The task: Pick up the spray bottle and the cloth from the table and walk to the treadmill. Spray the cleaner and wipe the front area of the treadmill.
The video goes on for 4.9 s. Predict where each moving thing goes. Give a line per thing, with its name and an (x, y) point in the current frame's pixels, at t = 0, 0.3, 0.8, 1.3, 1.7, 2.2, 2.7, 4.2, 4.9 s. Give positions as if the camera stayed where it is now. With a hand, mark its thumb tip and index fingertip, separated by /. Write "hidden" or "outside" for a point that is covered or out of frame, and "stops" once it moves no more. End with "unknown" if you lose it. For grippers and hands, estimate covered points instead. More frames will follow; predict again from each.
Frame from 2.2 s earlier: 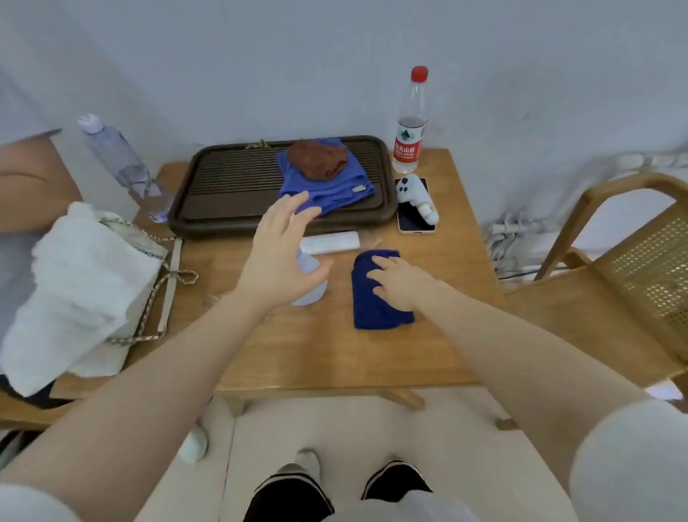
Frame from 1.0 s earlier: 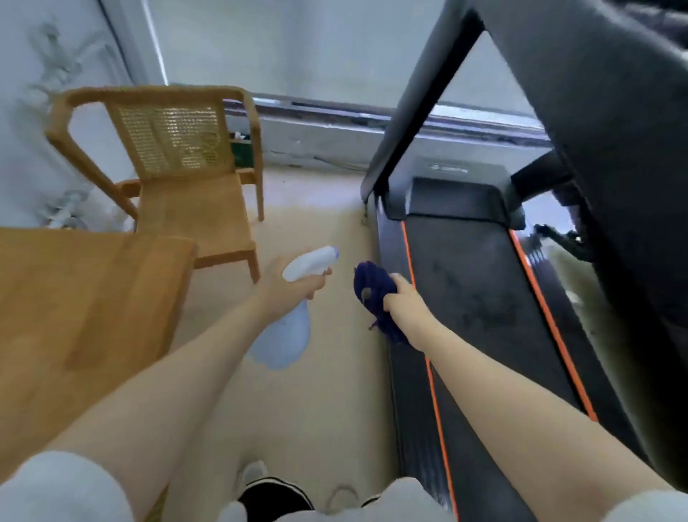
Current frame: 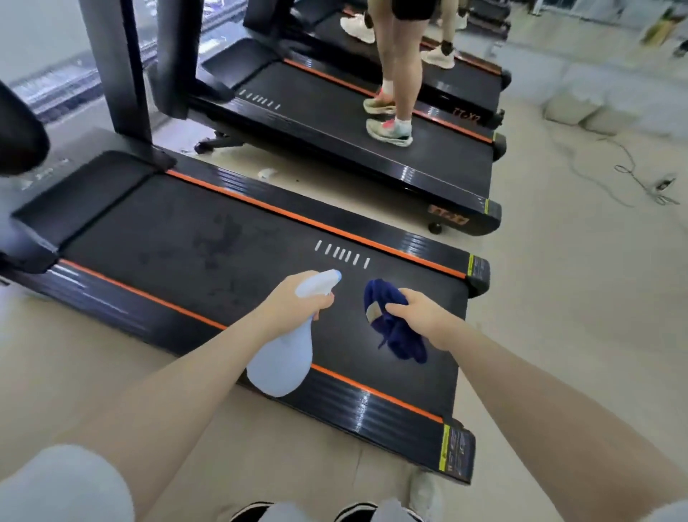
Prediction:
pale blue spray bottle: (288, 339) (351, 318) (311, 218) (225, 74) (165, 41) (95, 100) (109, 219) (103, 248) (106, 254)
navy blue cloth: (393, 320) (418, 280) (361, 170) (267, 37) (205, 26) (127, 74) (121, 195) (105, 216) (86, 235)
left hand: (332, 292)/(329, 299) (375, 262)/(371, 271) (312, 169)/(307, 180) (213, 18)/(206, 22) outside (76, 63)/(53, 62) (92, 200)/(82, 195) (85, 234)/(79, 240) (81, 243)/(69, 247)
right hand: (386, 306)/(381, 305) (421, 266)/(411, 258) (362, 162)/(356, 157) (258, 20)/(252, 20) (195, 10)/(192, 16) (114, 62)/(109, 70) (107, 185)/(109, 188) (103, 216)/(91, 219) (92, 233)/(73, 234)

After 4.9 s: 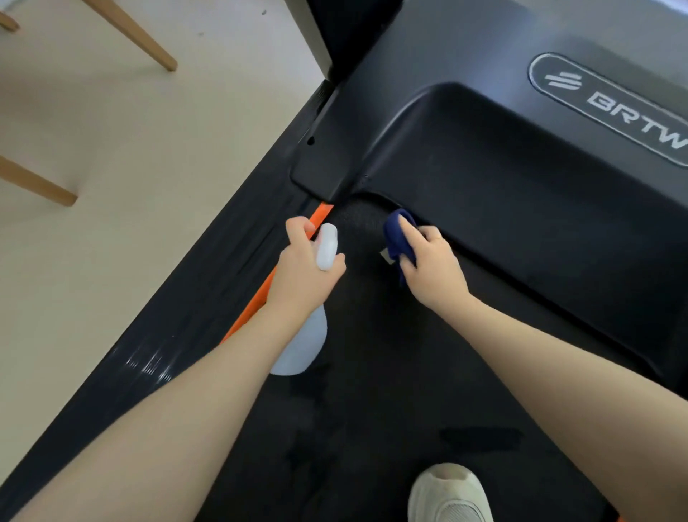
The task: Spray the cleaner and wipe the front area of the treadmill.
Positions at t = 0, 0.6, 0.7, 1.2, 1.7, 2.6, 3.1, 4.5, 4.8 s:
pale blue spray bottle: (305, 312) (284, 302) (287, 303) (286, 305) (285, 311) (298, 330) (305, 340) (277, 318) (293, 326)
navy blue cloth: (399, 241) (369, 213) (352, 240) (369, 214) (346, 250) (406, 226) (402, 276) (432, 245) (461, 262)
left hand: (340, 251)/(324, 230) (300, 252)/(286, 220) (303, 253)/(290, 222) (307, 259)/(298, 227) (303, 265)/(295, 235) (334, 285)/(331, 255) (342, 295)/(344, 263) (305, 277)/(297, 234) (337, 284)/(337, 251)
right hand: (403, 252)/(403, 213) (369, 228)/(358, 201) (357, 277)/(338, 250) (368, 230)/(358, 204) (343, 264)/(332, 237) (405, 251)/(389, 224) (407, 312)/(392, 280) (436, 264)/(431, 232) (446, 288)/(450, 250)

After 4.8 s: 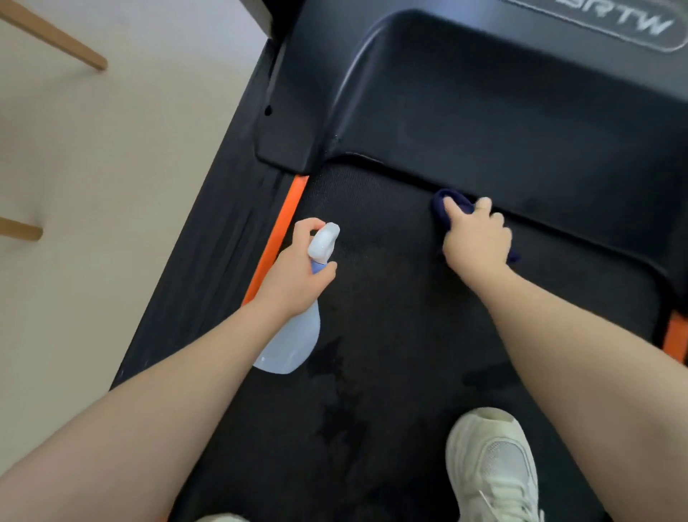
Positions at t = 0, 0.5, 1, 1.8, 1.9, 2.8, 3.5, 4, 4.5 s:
pale blue spray bottle: (297, 312) (401, 316) (376, 288) (374, 278) (378, 275) (386, 280) (348, 281) (362, 288) (429, 285)
navy blue cloth: (456, 211) (556, 279) (496, 260) (451, 225) (509, 234) (499, 236) (395, 226) (470, 224) (490, 275)
left hand: (333, 261)/(326, 225) (453, 282)/(464, 251) (406, 242)/(399, 193) (402, 225)/(391, 194) (407, 226)/(396, 193) (420, 234)/(413, 197) (357, 225)/(337, 201) (382, 241)/(375, 210) (459, 244)/(463, 218)
right hand: (444, 241)/(441, 201) (561, 286)/(557, 253) (493, 264)/(504, 235) (455, 243)/(449, 215) (503, 255)/(505, 227) (491, 255)/(493, 225) (393, 255)/(378, 232) (472, 248)/(468, 217) (490, 316)/(480, 285)

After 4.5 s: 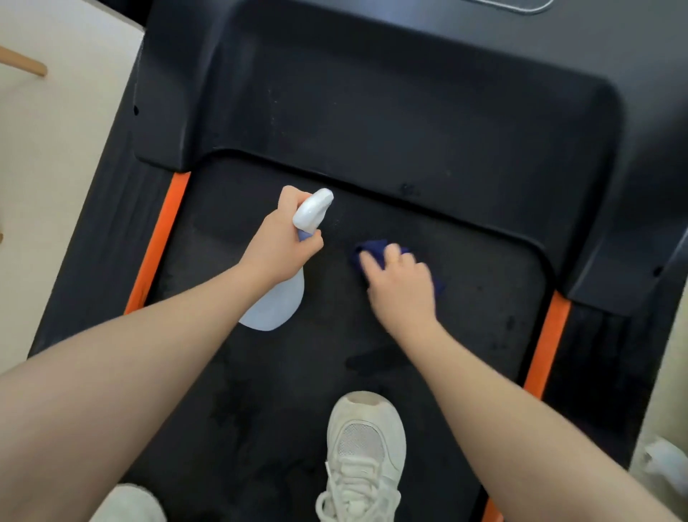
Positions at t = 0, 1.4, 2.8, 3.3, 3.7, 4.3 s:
pale blue spray bottle: (283, 273) (341, 270) (348, 274) (346, 270) (355, 279) (335, 270)
navy blue cloth: (382, 258) (407, 240) (490, 264) (529, 269) (502, 264) (385, 240)
left hand: (315, 231)/(312, 206) (382, 232)/(384, 207) (392, 226)/(388, 196) (390, 222)/(385, 197) (407, 235)/(401, 215) (371, 221)/(364, 198)
right hand: (381, 298)/(371, 268) (392, 257)/(405, 224) (472, 270)/(498, 247) (501, 280)/(528, 251) (477, 279)/(498, 249) (367, 259)/(375, 227)

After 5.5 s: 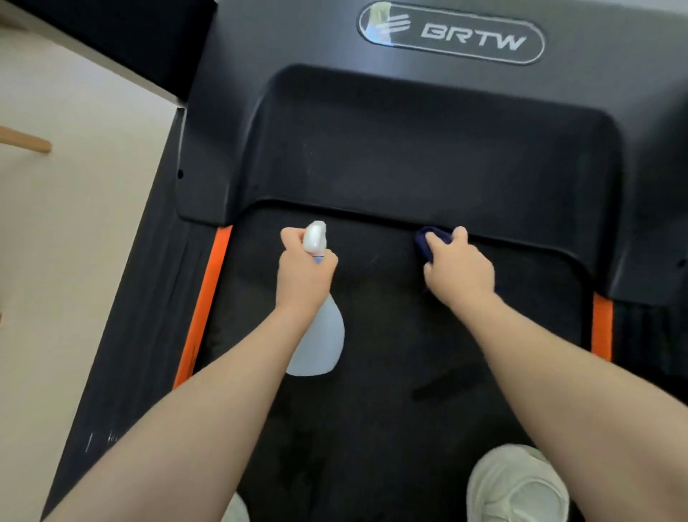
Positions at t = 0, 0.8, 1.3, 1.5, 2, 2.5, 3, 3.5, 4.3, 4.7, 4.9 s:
pale blue spray bottle: (316, 312) (461, 253) (297, 190) (262, 197) (273, 193) (332, 199) (354, 236) (322, 254) (189, 382) (190, 398) (159, 387)
navy blue cloth: (435, 243) (577, 202) (370, 155) (303, 142) (395, 130) (462, 157) (413, 198) (530, 209) (259, 277) (238, 247) (188, 235)
left hand: (325, 249)/(310, 236) (502, 197)/(489, 182) (304, 135)/(290, 109) (258, 140)/(239, 121) (279, 138)/(263, 116) (350, 159)/(347, 127) (371, 189)/(363, 160) (337, 203)/(329, 176) (169, 320)/(158, 311) (155, 337)/(126, 324) (118, 331)/(103, 322)
right hand: (428, 260)/(430, 233) (565, 215)/(597, 171) (337, 178)/(335, 158) (289, 178)/(272, 159) (359, 147)/(359, 119) (436, 185)/(436, 163) (390, 226)/(378, 197) (516, 245)/(510, 204) (243, 248)/(235, 260) (239, 248)/(224, 216) (190, 247)/(173, 219)

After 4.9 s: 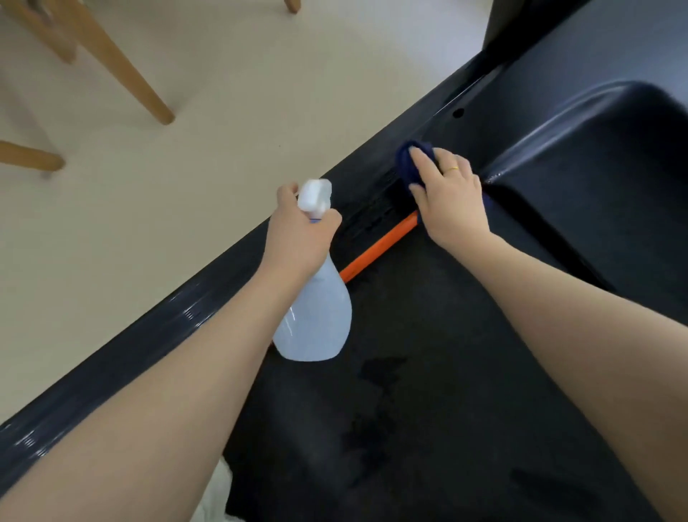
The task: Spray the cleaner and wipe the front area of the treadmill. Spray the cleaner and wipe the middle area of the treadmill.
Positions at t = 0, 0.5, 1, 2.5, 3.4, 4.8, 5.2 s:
pale blue spray bottle: (314, 282) (261, 304) (259, 319) (329, 310) (329, 311) (336, 311) (335, 312)
navy blue cloth: (421, 170) (318, 204) (339, 257) (433, 260) (426, 262) (402, 291) (415, 262)
left hand: (326, 211)/(310, 192) (273, 232)/(260, 208) (282, 252)/(280, 242) (370, 281)/(365, 249) (364, 286)/(370, 236) (370, 279)/(377, 237) (363, 283)/(364, 239)
right hand: (415, 182)/(419, 147) (312, 231)/(296, 224) (353, 288)/(312, 277) (412, 276)/(412, 242) (409, 292)/(411, 259) (388, 303)/(371, 273) (398, 280)/(388, 250)

